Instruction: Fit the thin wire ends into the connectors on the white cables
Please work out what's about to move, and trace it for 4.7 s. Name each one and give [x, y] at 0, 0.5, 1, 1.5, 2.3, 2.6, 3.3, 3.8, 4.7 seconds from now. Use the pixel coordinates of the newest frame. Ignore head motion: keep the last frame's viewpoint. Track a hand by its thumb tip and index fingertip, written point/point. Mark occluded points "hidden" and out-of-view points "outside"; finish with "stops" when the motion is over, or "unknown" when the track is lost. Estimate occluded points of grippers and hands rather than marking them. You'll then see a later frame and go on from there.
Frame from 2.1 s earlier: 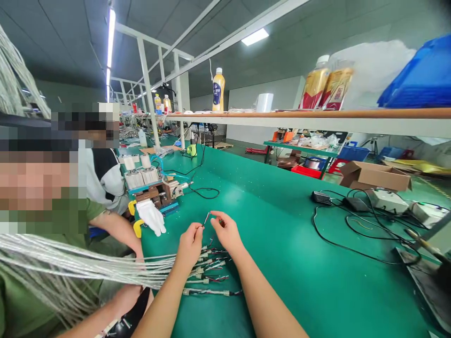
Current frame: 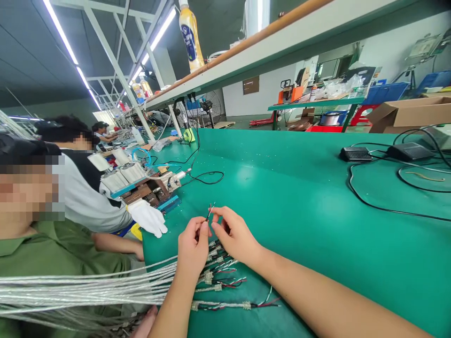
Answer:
white cable with connector and thin wire ends: [207, 219] [212, 225] [189, 215] [167, 222] [173, 214] [179, 207] [178, 228] hidden hidden
white cable with connector and thin wire ends: hidden hidden hidden hidden hidden hidden [210, 233] [208, 223] [209, 226]
left hand: [207, 222]/[207, 221] [210, 224]/[212, 234] [189, 223]/[197, 227] [179, 230]/[183, 229] [182, 223]/[184, 214] [181, 227]/[186, 220] [207, 234]/[210, 229] [206, 228]/[206, 233] [210, 231]/[213, 236]
right hand: [214, 224]/[207, 212] [213, 214]/[222, 225] [231, 198]/[239, 208] unknown

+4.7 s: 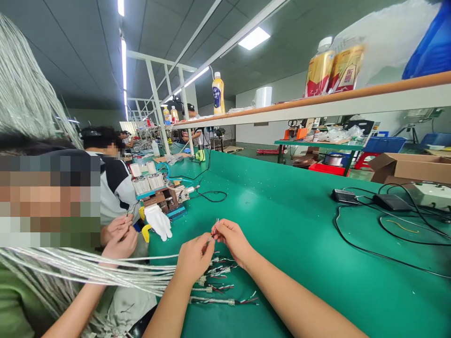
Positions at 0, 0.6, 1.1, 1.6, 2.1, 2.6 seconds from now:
left hand: [213, 241]/[213, 247] [215, 242]/[212, 250] [213, 240]/[209, 250] [215, 241]/[210, 250] [214, 241]/[208, 252] [215, 248]/[208, 258]
right hand: [215, 224]/[214, 233] [221, 223]/[223, 224] [213, 232]/[216, 229] [218, 234]/[219, 226] [218, 236]/[221, 232] [219, 237]/[221, 232]

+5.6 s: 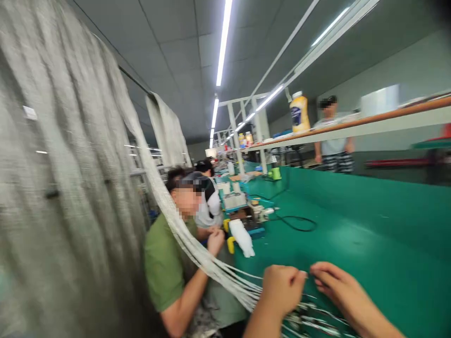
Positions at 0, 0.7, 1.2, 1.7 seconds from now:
left hand: [305, 275]/[302, 292] [262, 251]/[262, 247] unknown
right hand: [315, 273]/[316, 273] [289, 281]/[282, 263] [287, 305]/[285, 287] outside/[263, 307]

